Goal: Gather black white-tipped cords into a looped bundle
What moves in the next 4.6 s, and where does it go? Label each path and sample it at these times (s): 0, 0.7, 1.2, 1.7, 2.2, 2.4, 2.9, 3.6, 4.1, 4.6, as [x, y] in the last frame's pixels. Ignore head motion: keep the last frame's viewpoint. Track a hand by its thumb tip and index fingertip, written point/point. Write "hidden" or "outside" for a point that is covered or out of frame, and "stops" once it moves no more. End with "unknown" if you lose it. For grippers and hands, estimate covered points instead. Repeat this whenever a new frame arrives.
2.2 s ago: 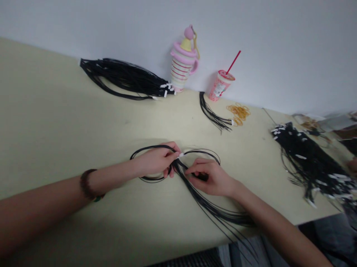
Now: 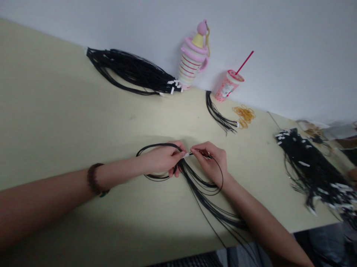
right hand: [195, 151]/[193, 150] [195, 153]/[193, 152] [194, 152]/[192, 155] [192, 154]/[190, 156] [222, 207]/[218, 198] [211, 209]/[205, 200] [206, 188]/[200, 183] [184, 168]/[182, 173] [187, 168]/[186, 172] [191, 175]/[187, 171]

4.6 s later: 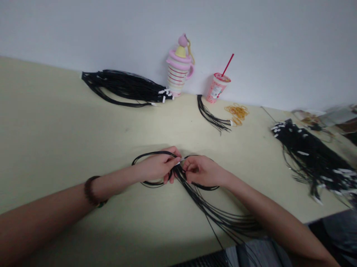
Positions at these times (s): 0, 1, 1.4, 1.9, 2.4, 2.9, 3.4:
right hand: [188, 177]/[184, 174] [270, 173]/[263, 167] [269, 219]/[265, 220] [261, 265]/outside [246, 243]/[237, 232] [244, 236]/[245, 239] [246, 240]/[218, 217]

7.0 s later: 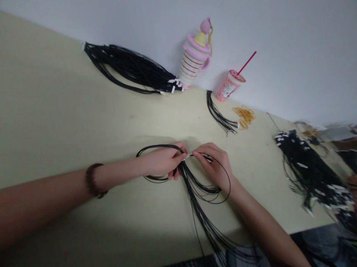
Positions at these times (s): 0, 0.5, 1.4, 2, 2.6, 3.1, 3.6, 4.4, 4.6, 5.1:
right hand: [196, 156]/[193, 155] [194, 156]/[191, 155] [194, 159]/[190, 158] [222, 212]/[206, 206] [193, 180]/[184, 176] [274, 147]/[283, 146] unknown

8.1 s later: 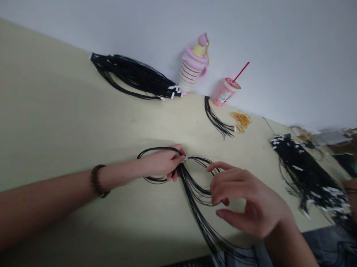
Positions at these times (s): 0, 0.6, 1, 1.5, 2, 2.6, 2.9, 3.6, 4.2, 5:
right hand: [218, 208]/[215, 205] [216, 190]/[212, 187] [190, 180]/[188, 175] [189, 179]/[185, 179] [183, 169]/[183, 176] [183, 174]/[183, 178] [184, 172]/[184, 178] [189, 174]/[186, 172] [199, 170]/[195, 158] [199, 170]/[193, 162]

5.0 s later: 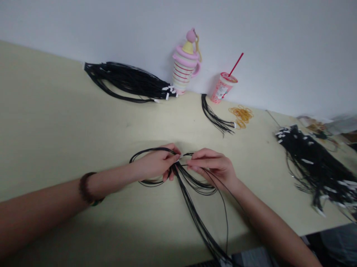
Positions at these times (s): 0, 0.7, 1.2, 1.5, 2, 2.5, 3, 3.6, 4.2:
right hand: [194, 171]/[186, 163] [202, 172]/[196, 174] unknown

